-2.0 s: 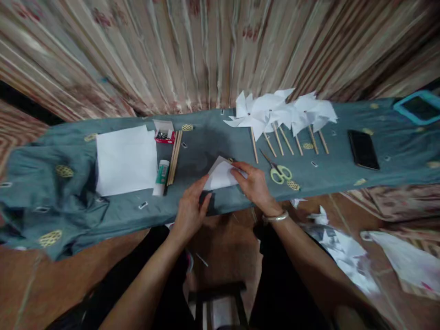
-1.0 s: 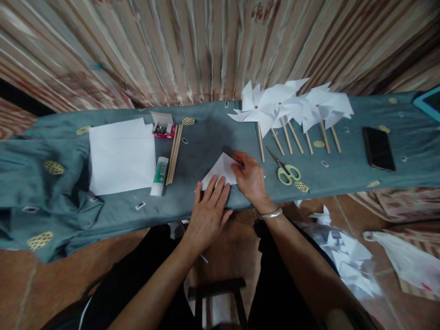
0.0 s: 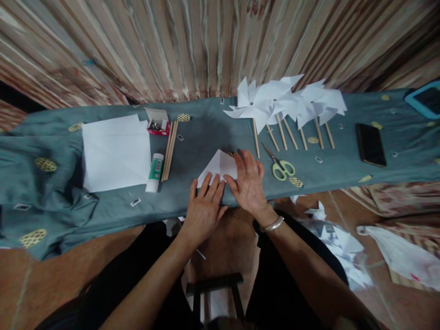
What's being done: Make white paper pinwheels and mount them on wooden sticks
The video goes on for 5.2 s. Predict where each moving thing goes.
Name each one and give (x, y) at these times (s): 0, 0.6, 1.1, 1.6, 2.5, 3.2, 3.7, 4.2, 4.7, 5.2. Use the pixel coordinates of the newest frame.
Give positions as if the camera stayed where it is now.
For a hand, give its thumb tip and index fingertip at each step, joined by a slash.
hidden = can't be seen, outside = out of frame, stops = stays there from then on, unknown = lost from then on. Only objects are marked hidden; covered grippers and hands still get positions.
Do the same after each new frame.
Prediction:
creased white paper square: (219, 170) (224, 170) (224, 169) (248, 160) (225, 178) (219, 179) (210, 181) stops
left hand: (225, 204)/(224, 182) (202, 218)/(202, 195) (208, 202)/(202, 175) (227, 198)/(238, 176) (208, 194)/(215, 191) (200, 197)/(204, 190) (200, 195)/(193, 176) (202, 191)/(197, 173) (221, 212)/(222, 188) (222, 213)/(221, 188)
right hand: (228, 174)/(233, 154) (263, 172)/(267, 152) (238, 180)/(242, 160) (250, 180)/(249, 162) (245, 194)/(232, 185) (233, 178)/(231, 170) (222, 174)/(220, 165) (220, 172)/(220, 161) stops

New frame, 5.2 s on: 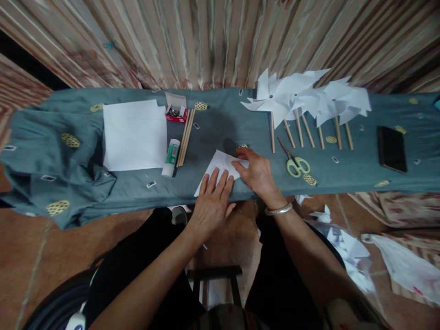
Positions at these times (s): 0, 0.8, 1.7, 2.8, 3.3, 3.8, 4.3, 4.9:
creased white paper square: (221, 169) (222, 169) (230, 162) (230, 165) (248, 181) (248, 156) (208, 125) (209, 118)
green-handled scissors: (294, 160) (294, 160) (294, 160) (294, 160) (294, 160) (287, 158) (285, 178) (245, 198)
left hand: (233, 203)/(234, 178) (228, 202)/(232, 179) (213, 201)/(211, 176) (210, 176)/(208, 163) (246, 192)/(237, 188) (242, 174)/(232, 165) (228, 154)/(215, 135) (230, 145)/(213, 128)
right hand: (234, 161)/(234, 152) (236, 173)/(242, 153) (264, 171)/(259, 151) (264, 169)/(256, 168) (283, 164)/(277, 163) (292, 163)/(294, 161) (292, 189)/(295, 180) (252, 217)/(234, 199)

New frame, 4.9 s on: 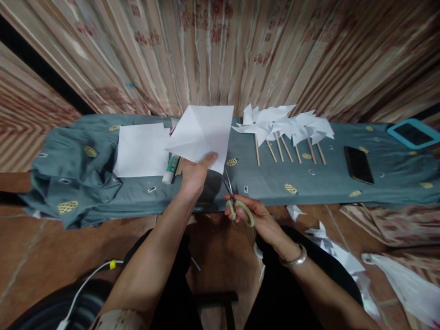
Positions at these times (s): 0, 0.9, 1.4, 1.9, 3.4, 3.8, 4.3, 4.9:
creased white paper square: (203, 136) (210, 140) (210, 140) (209, 141) (217, 142) (220, 144) (225, 146) (228, 148)
green-handled scissors: (234, 202) (234, 197) (234, 197) (234, 198) (235, 196) (236, 196) (238, 194) (239, 194)
left hand: (219, 155)/(207, 143) (224, 160)/(217, 154) (224, 159)/(217, 155) (221, 157)/(215, 154) (224, 163)/(220, 161) (227, 165)/(221, 163) (230, 167)/(224, 167) (231, 169)/(226, 169)
right hand: (235, 209)/(223, 199) (232, 203)/(223, 193) (231, 203)/(222, 196) (229, 205)/(223, 196) (231, 203)/(224, 194) (232, 202)/(225, 193) (233, 201)/(226, 192) (233, 200)/(229, 192)

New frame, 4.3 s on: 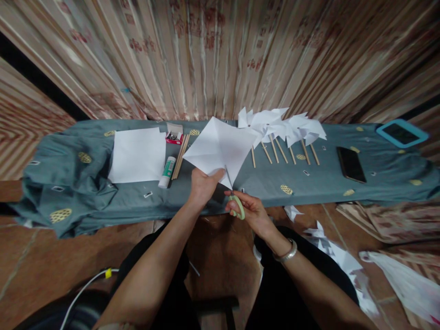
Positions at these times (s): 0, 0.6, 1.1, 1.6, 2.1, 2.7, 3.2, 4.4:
creased white paper square: (220, 149) (223, 151) (224, 154) (225, 156) (225, 156) (225, 157) (225, 157) (238, 187)
green-handled scissors: (234, 197) (236, 196) (237, 195) (237, 194) (237, 194) (237, 195) (237, 195) (270, 176)
left hand: (225, 171)/(220, 170) (226, 172)/(221, 173) (228, 174)/(223, 174) (230, 175)/(224, 176) (230, 176)/(225, 176) (230, 176)/(224, 176) (230, 176)/(224, 177) (228, 196)/(225, 192)
right hand: (228, 204)/(222, 195) (229, 203)/(225, 195) (231, 201)/(230, 201) (231, 200)/(231, 202) (231, 200)/(231, 201) (229, 205)/(231, 202) (228, 206)/(231, 201) (256, 183)/(260, 177)

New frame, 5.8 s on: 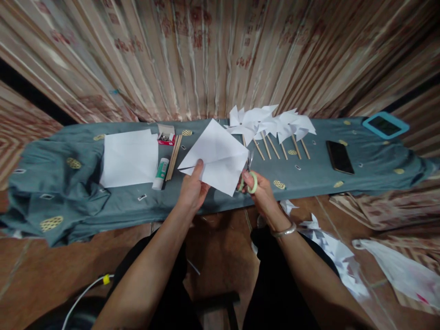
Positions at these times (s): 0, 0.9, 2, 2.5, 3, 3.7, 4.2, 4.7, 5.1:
creased white paper square: (214, 158) (207, 150) (205, 150) (209, 153) (209, 153) (214, 156) stops
green-handled scissors: (249, 176) (230, 204) (229, 203) (230, 201) (230, 201) stops
left hand: (203, 160)/(204, 157) (196, 153)/(193, 146) (192, 155)/(191, 147) (197, 156)/(195, 150) (197, 157)/(196, 152) (202, 159)/(202, 155) (204, 161)/(205, 158) stops
right hand: (241, 174)/(240, 179) (226, 213)/(218, 207) (223, 215)/(220, 208) (223, 212)/(220, 206) (222, 212)/(221, 206) (222, 209)/(221, 204) (222, 208)/(221, 204) stops

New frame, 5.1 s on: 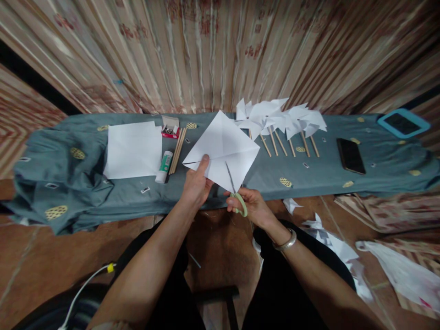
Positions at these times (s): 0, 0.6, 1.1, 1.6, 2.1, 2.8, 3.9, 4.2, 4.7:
creased white paper square: (222, 152) (222, 153) (215, 157) (239, 186) (248, 158) (205, 149) (213, 151) stops
green-handled scissors: (236, 193) (235, 194) (266, 199) (274, 177) (272, 167) (237, 198) (235, 199) stops
left hand: (209, 154)/(210, 153) (208, 155)/(210, 153) (201, 155)/(200, 147) (232, 179)/(228, 177) (240, 177)/(237, 164) (195, 151)/(192, 140) (203, 154)/(200, 142) stops
right hand: (225, 201)/(224, 199) (224, 202)/(223, 200) (260, 206)/(254, 204) (260, 185)/(260, 176) (255, 166)/(259, 163) (227, 203)/(229, 207) (225, 203)/(227, 211) stops

